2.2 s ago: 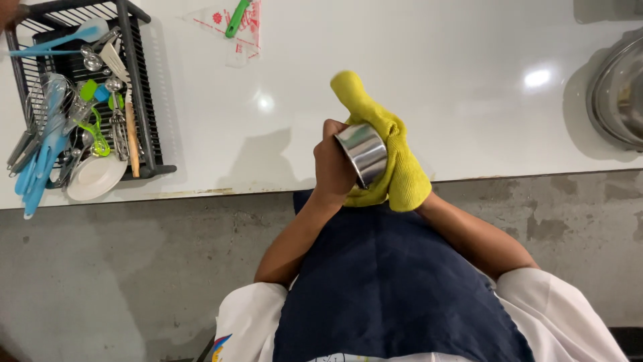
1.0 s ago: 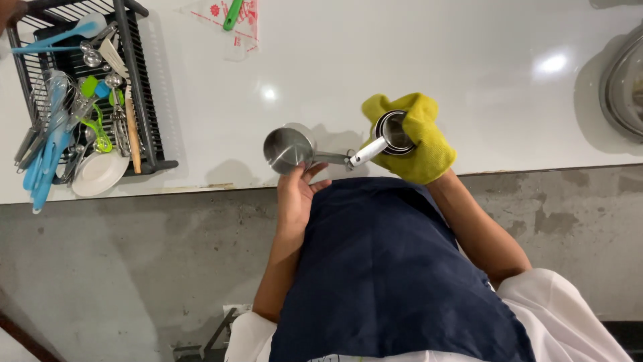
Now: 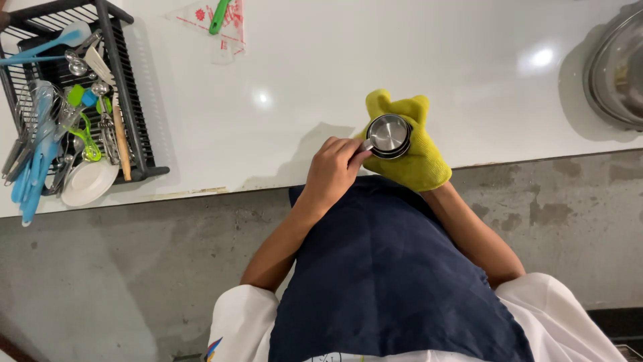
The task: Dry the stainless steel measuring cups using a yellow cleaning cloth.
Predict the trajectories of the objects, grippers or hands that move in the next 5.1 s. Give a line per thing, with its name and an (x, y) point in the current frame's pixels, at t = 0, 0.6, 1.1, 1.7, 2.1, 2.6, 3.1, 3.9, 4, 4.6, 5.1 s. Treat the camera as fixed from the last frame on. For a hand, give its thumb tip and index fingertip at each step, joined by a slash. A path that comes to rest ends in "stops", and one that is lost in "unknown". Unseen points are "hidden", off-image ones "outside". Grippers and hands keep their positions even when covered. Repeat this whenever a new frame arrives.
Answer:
stainless steel measuring cup set: (386, 137) (363, 130) (384, 125) (397, 114) (337, 107) (351, 113) (363, 113) (360, 107) (365, 112) (357, 112) (371, 123)
yellow cleaning cloth: (413, 151) (419, 146) (416, 136) (431, 119) (435, 135) (447, 148) (414, 144) (405, 146) (406, 153) (407, 151) (401, 159)
left hand: (368, 154)/(362, 143) (321, 131)/(329, 126) (335, 135)/(345, 142) (380, 144)/(384, 153) (332, 135)/(347, 146) (351, 144)/(361, 142) (361, 147)/(359, 140) (358, 149)/(357, 139) (361, 150)/(359, 142) (355, 148)/(356, 141) (366, 165)/(367, 144)
right hand: (366, 163)/(386, 113) (365, 150)/(372, 135) (400, 121)/(404, 84) (386, 132)/(419, 78) (405, 122)/(437, 85) (391, 148)/(416, 120) (380, 164)/(371, 144) (360, 160)/(356, 145) (363, 153)/(360, 140) (365, 155)/(366, 142) (360, 174)/(343, 151)

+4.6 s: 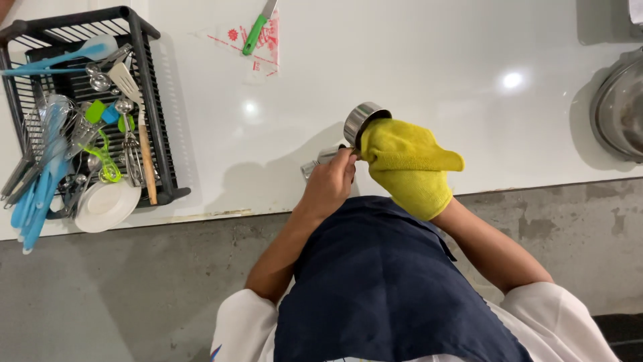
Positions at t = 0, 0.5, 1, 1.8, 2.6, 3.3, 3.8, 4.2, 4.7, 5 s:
stainless steel measuring cup set: (360, 126) (374, 137) (366, 152) (347, 151) (349, 157) (358, 166) (365, 152) (355, 151) (377, 145) (370, 145)
yellow cleaning cloth: (409, 165) (408, 173) (405, 173) (399, 156) (395, 189) (404, 199) (392, 188) (394, 177) (416, 169) (417, 150)
left hand: (355, 160)/(355, 153) (364, 177)/(365, 157) (363, 175)/(358, 118) (332, 136)/(352, 129) (341, 156)/(350, 131) (345, 164)/(363, 142) (354, 151)/(366, 133) (330, 135)/(359, 126) (348, 154)/(376, 134) (367, 154)/(372, 126)
right hand: (368, 168)/(370, 156) (367, 186)/(352, 164) (363, 184)/(370, 135) (361, 177)/(360, 152) (345, 212)/(353, 175) (363, 200)/(354, 196) (344, 184)/(357, 167) (346, 179)/(362, 157) (357, 188)/(375, 154) (371, 159)/(385, 134)

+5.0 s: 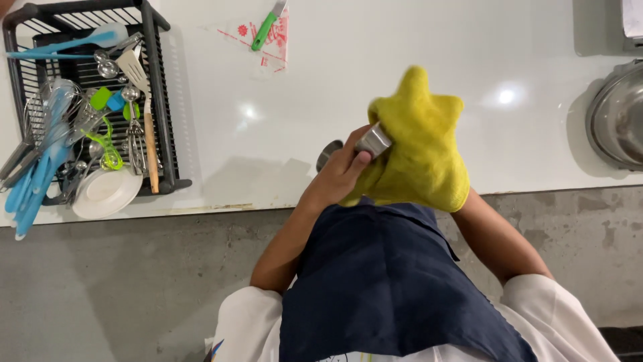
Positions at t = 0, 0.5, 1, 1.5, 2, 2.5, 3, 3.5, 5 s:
stainless steel measuring cup set: (372, 144) (368, 150) (370, 119) (389, 145) (392, 168) (389, 147) (388, 153) (387, 145) (382, 119)
yellow cleaning cloth: (418, 148) (404, 149) (403, 154) (413, 165) (432, 176) (420, 176) (424, 178) (417, 174) (402, 145)
left hand: (368, 153)/(373, 126) (374, 175)/(369, 138) (355, 135)/(353, 147) (375, 152)/(369, 172) (379, 168)/(366, 177) (370, 140)/(363, 165) (372, 153)/(360, 170) (369, 137)/(356, 145) (381, 141)/(380, 142)
right hand: (373, 157)/(387, 132) (349, 172)/(352, 133) (366, 167)/(377, 143) (384, 147)/(378, 134) (383, 194)/(370, 166) (366, 172)/(368, 149) (370, 185)/(380, 129) (355, 173)/(365, 141) (404, 117)/(380, 116)

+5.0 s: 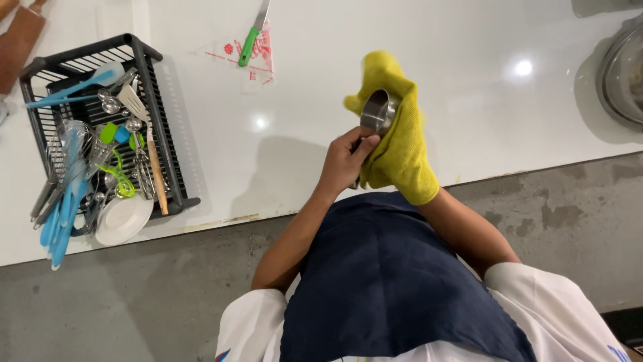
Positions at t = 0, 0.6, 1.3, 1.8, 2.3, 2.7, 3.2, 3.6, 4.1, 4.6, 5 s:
stainless steel measuring cup set: (377, 115) (364, 132) (363, 134) (362, 123) (363, 111) (352, 122) (335, 124) (345, 128) (339, 141) stops
yellow cleaning cloth: (401, 138) (395, 148) (403, 148) (401, 165) (397, 171) (395, 174) (391, 179) (383, 180) (396, 155) (388, 177) (373, 187)
left hand: (377, 137)/(377, 137) (339, 144)/(350, 159) (364, 158)/(364, 156) (369, 153)/(370, 137) (369, 146)/(371, 129) (360, 124)/(363, 93) (306, 100)/(333, 95) (320, 107)/(344, 100) (317, 120)/(337, 107) (332, 126)/(344, 120) (327, 131)/(338, 118)
right hand: (399, 110)/(376, 111) (376, 111)/(360, 116) (353, 158)/(372, 106) (349, 164)/(356, 116) (351, 194)/(358, 121) (351, 165)/(352, 142) (345, 185)/(345, 167) (337, 194)/(348, 172) (363, 156)/(365, 134) (353, 180)/(339, 159) (338, 193)/(333, 171)

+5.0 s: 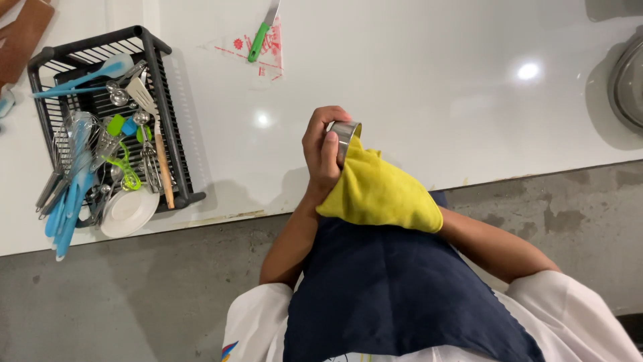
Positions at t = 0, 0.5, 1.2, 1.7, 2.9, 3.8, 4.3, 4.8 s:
stainless steel measuring cup set: (344, 140) (355, 146) (352, 150) (351, 152) (389, 165) (383, 150) (380, 156) (384, 145)
yellow cleaning cloth: (378, 190) (389, 194) (395, 191) (456, 145) (427, 148) (432, 169) (412, 149) (416, 155)
left hand: (333, 133)/(344, 120) (343, 141)/(355, 120) (334, 135)/(359, 130) (326, 125)/(351, 116) (385, 169)/(375, 193) (371, 158)/(357, 174) (374, 157)/(365, 181) (369, 155)/(362, 179)
right hand: (342, 195)/(337, 172) (364, 186)/(357, 177) (345, 204)/(347, 184) (400, 152)/(429, 118) (400, 184)/(374, 161) (389, 174)/(393, 129) (378, 155)/(381, 131) (369, 191)/(367, 131)

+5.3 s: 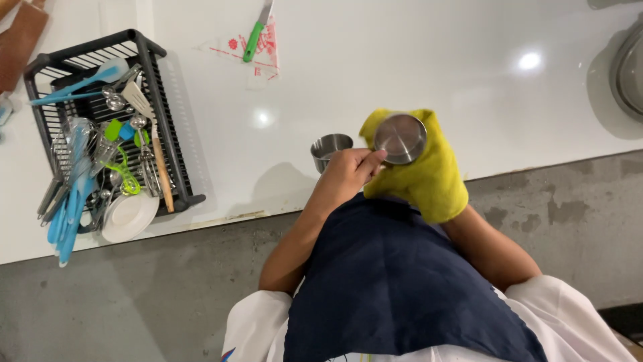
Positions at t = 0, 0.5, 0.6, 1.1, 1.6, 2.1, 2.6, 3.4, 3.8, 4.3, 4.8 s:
stainless steel measuring cup set: (394, 141) (385, 134) (382, 132) (382, 134) (374, 133) (378, 128) (398, 149) (388, 148) (364, 121) (376, 144) (356, 114)
yellow cleaning cloth: (427, 173) (447, 164) (428, 162) (421, 159) (406, 158) (432, 151) (407, 134) (425, 148) (409, 144) (401, 143) (409, 111)
left hand: (386, 151)/(374, 177) (384, 145)/(377, 164) (387, 153)/(383, 161) (387, 154)/(383, 162) (378, 154)/(374, 160) (366, 144)/(365, 166) (383, 160)/(374, 184) (374, 156)/(365, 177) (358, 136)/(360, 157) (373, 161)/(368, 173) (338, 132)/(348, 154)
right hand: (371, 180)/(398, 128) (407, 171)/(416, 152) (405, 169)/(401, 147) (387, 160)/(398, 145) (379, 169)/(382, 159) (417, 150)/(425, 126) (384, 158)/(389, 130) (385, 172)/(387, 140) (388, 158)/(394, 141) (385, 145)/(395, 104) (420, 108)/(427, 89)

